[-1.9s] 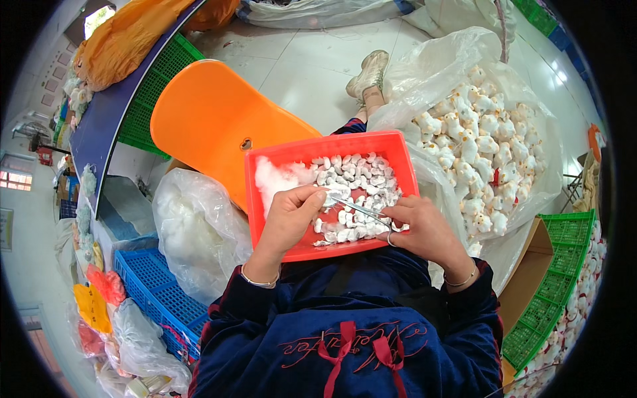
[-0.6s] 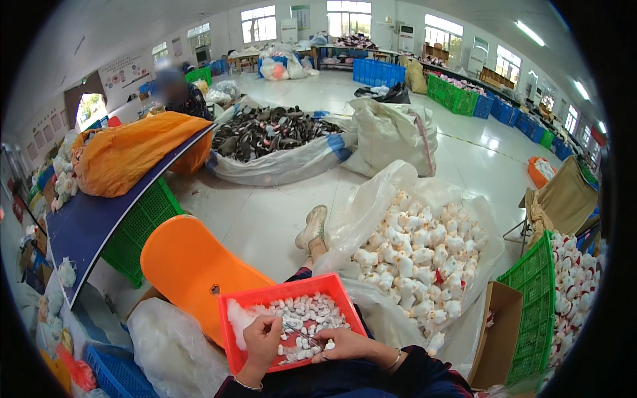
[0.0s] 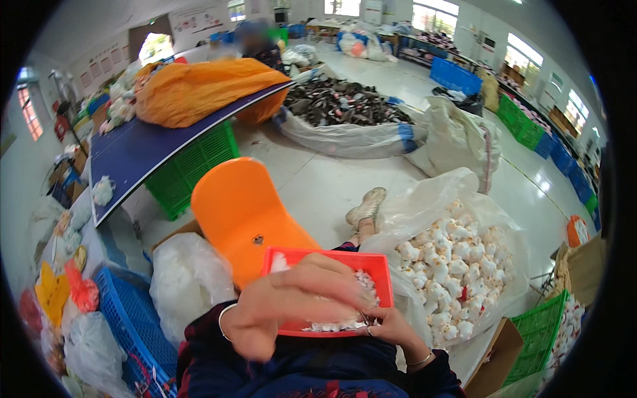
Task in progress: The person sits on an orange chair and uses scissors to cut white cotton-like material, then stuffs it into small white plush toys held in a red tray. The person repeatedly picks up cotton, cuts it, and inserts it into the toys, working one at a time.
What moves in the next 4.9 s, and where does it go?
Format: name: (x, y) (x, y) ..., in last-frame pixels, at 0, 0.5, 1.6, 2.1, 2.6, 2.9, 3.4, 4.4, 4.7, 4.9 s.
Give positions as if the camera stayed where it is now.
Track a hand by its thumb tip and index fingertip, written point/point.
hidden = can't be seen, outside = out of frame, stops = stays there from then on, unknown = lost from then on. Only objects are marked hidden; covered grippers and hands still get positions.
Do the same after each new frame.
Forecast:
left hand: (266, 344)/(359, 315) outside (346, 311)/(350, 312) (323, 303)/(329, 291) (337, 303)/(338, 302) (348, 314)/(347, 312) (340, 313)/(341, 310) (337, 293)/(339, 296) stops
right hand: (356, 331)/(359, 321) (355, 334)/(357, 323) (367, 344)/(372, 327) (375, 346)/(379, 335) (376, 345)/(379, 335) (376, 345)/(381, 336) (379, 346)/(384, 336) (378, 344)/(385, 327) (373, 340)/(380, 329) (373, 341)/(381, 332)

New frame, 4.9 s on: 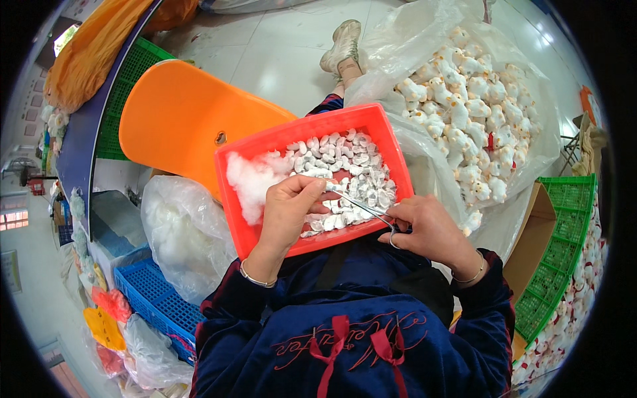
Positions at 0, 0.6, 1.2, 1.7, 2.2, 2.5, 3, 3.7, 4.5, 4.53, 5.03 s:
metal scissor-like forceps: (364, 207) (365, 207) (364, 213) (352, 211) (357, 239) (355, 242) (357, 244) (366, 220) (363, 185) (361, 185) (300, 192)
small white plush piece: (328, 186) (333, 188) (332, 196) (321, 191) (327, 227) (320, 229) (316, 230) (328, 195) (245, 179) (245, 178) (233, 179)
left hand: (321, 180)/(327, 183) (324, 182)/(331, 186) (323, 188)/(328, 184) (314, 196)/(316, 187) (329, 229)/(329, 230) (315, 230)/(312, 229) (306, 227)/(304, 227) (318, 192)/(322, 191) (237, 183)/(239, 181) (236, 183)/(239, 181) (226, 184)/(231, 180)
right hand: (386, 241)/(395, 224) (381, 241)/(391, 225) (377, 251)/(387, 224) (364, 254)/(372, 228) (373, 267)/(376, 251) (378, 273)/(381, 261) (380, 277)/(385, 266) (381, 256)/(388, 244) (381, 221)/(391, 198) (377, 216)/(385, 192) (320, 202)/(319, 188)

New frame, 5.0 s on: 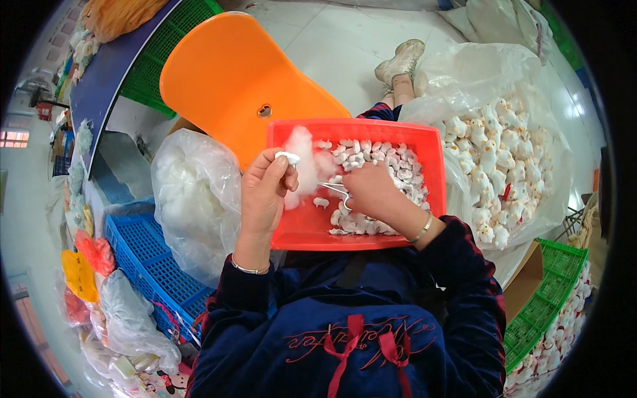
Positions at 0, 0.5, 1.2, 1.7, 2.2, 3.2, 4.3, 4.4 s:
metal scissor-like forceps: (335, 188) (369, 221) (338, 164) (398, 186) (423, 167) (375, 205) (404, 205) (403, 207)
small white plush piece: (288, 157) (340, 172) (280, 142) (270, 140) (285, 135) (355, 162) (365, 184) (366, 185)
large wad of white cotton: (307, 166) (356, 195) (333, 185) (388, 204) (394, 187) (410, 181) stops
small tuft of white cotton: hidden hidden (304, 195) (297, 194) (306, 187) (344, 208) (345, 217) (345, 218)
left hand: (279, 160)/(285, 158) (328, 173)/(336, 169) (268, 147)/(283, 147) (261, 145)/(273, 144) (277, 141)/(290, 144) (342, 159)/(359, 156) (363, 181)/(364, 180) (364, 183)/(364, 181)
right hand: (354, 204)/(355, 189) (368, 243)/(373, 223) (341, 205)/(337, 176) (404, 225)/(414, 196) (400, 207)/(409, 175) (393, 234)/(390, 204) (416, 237)/(417, 214) (415, 238)/(416, 214)

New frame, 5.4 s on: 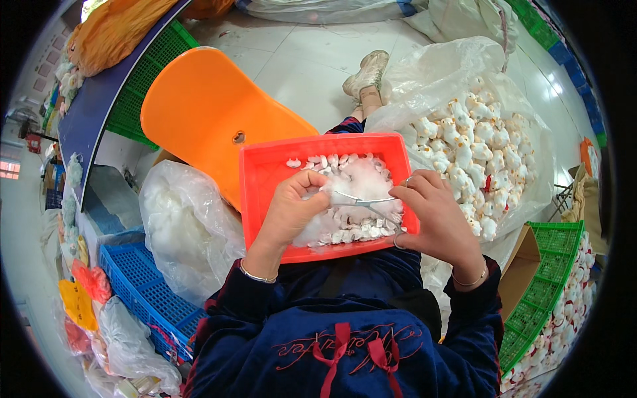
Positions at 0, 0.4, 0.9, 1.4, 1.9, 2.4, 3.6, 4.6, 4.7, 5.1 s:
metal scissor-like forceps: (366, 203) (362, 203) (370, 207) (377, 214) (372, 206) (366, 202) (364, 203) (352, 219) (357, 221) (375, 200)
small white plush piece: (325, 191) (324, 189) (331, 190) (335, 200) (335, 194) (327, 194) (325, 187) (324, 173) (324, 172) (333, 180)
small tuft of white cotton: (314, 229) (332, 240) (313, 230) (318, 232) (317, 230) (314, 229) (311, 229) (315, 221) (315, 221) (314, 230)
left hand: (329, 195)/(330, 188) (344, 204)/(349, 200) (325, 192)/(331, 185) (338, 201)/(339, 195) (332, 196)/(336, 190) (329, 191)/(330, 190) (313, 184)/(321, 184) (317, 172)/(323, 171) (315, 172)/(322, 169) (324, 185)/(332, 179)
right hand: (397, 232)/(397, 196) (388, 231)/(387, 208) (394, 236)/(394, 213) (391, 238)/(388, 215) (399, 236)/(399, 211) (396, 232)/(395, 204) (394, 231)/(393, 196) (376, 247)/(372, 218) (382, 247)/(378, 223) (394, 227)/(395, 205)

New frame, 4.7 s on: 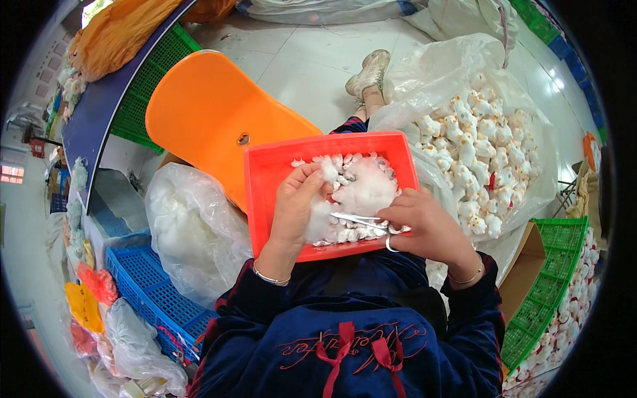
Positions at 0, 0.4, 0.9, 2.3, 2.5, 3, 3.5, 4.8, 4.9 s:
metal scissor-like forceps: (361, 220) (379, 198) (379, 204) (370, 201) (374, 203) (373, 199) (368, 208) (356, 207) (357, 207)
small white plush piece: (327, 172) (337, 180) (340, 189) (328, 196) (330, 192) (333, 188) (341, 185) (330, 171) (331, 171)
small tuft of white cotton: (320, 220) (319, 229) (317, 235) (320, 232) (317, 232) (315, 233) (326, 230) (312, 193) (311, 193)
left hand: (319, 172)/(325, 169) (328, 184)/(336, 179) (333, 189)/(337, 183) (333, 200)/(336, 190) (332, 197)/(338, 187) (322, 185)/(327, 183) (334, 186)/(338, 181) (327, 180)/(323, 166) (328, 180)/(324, 166)
right hand: (387, 245)/(382, 221) (399, 225)/(399, 203) (401, 229)/(399, 207) (401, 231)/(397, 200) (401, 232)/(398, 209) (394, 232)/(397, 192) (385, 238)/(386, 218) (362, 244)/(372, 235) (363, 244)/(373, 236)

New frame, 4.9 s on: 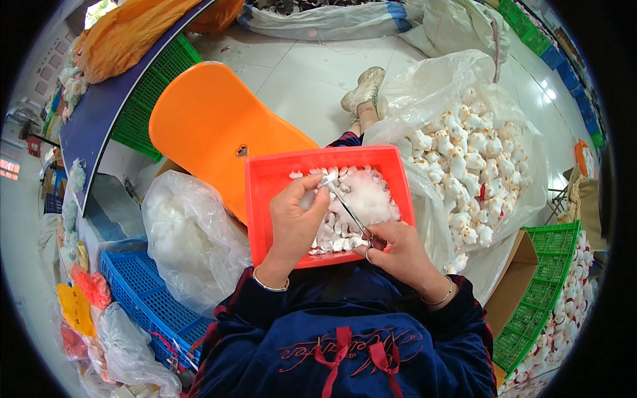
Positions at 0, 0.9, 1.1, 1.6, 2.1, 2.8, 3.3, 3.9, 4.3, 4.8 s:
metal scissor-like forceps: (352, 216) (353, 213) (361, 211) (366, 201) (354, 208) (364, 205) (363, 210) (371, 211) (383, 194) (376, 187)
small white plush piece: (328, 181) (336, 178) (325, 179) (333, 183) (338, 173) (329, 189) (331, 191) (335, 205) (344, 214) (351, 209)
small tuft of white cotton: (310, 202) (329, 233) (319, 230) (318, 234) (332, 230) (308, 232) (310, 235) (309, 238) (320, 240) (331, 250)
left hand: (326, 190)/(322, 176) (335, 190)/(334, 185) (325, 188)/(327, 181) (329, 191)/(334, 180) (338, 190)/(339, 181) (326, 190)/(334, 186) (328, 194)/(336, 189) (323, 198)/(330, 193) (333, 207)/(335, 197) (348, 219)/(352, 204)
right hand: (358, 251)/(368, 243) (346, 247)/(356, 234) (369, 243)/(379, 219) (380, 229)/(383, 205) (350, 240)/(359, 230) (388, 233)/(391, 206) (379, 239)/(382, 219) (390, 240)/(392, 217) (368, 229)/(372, 216) (356, 220)/(359, 207)

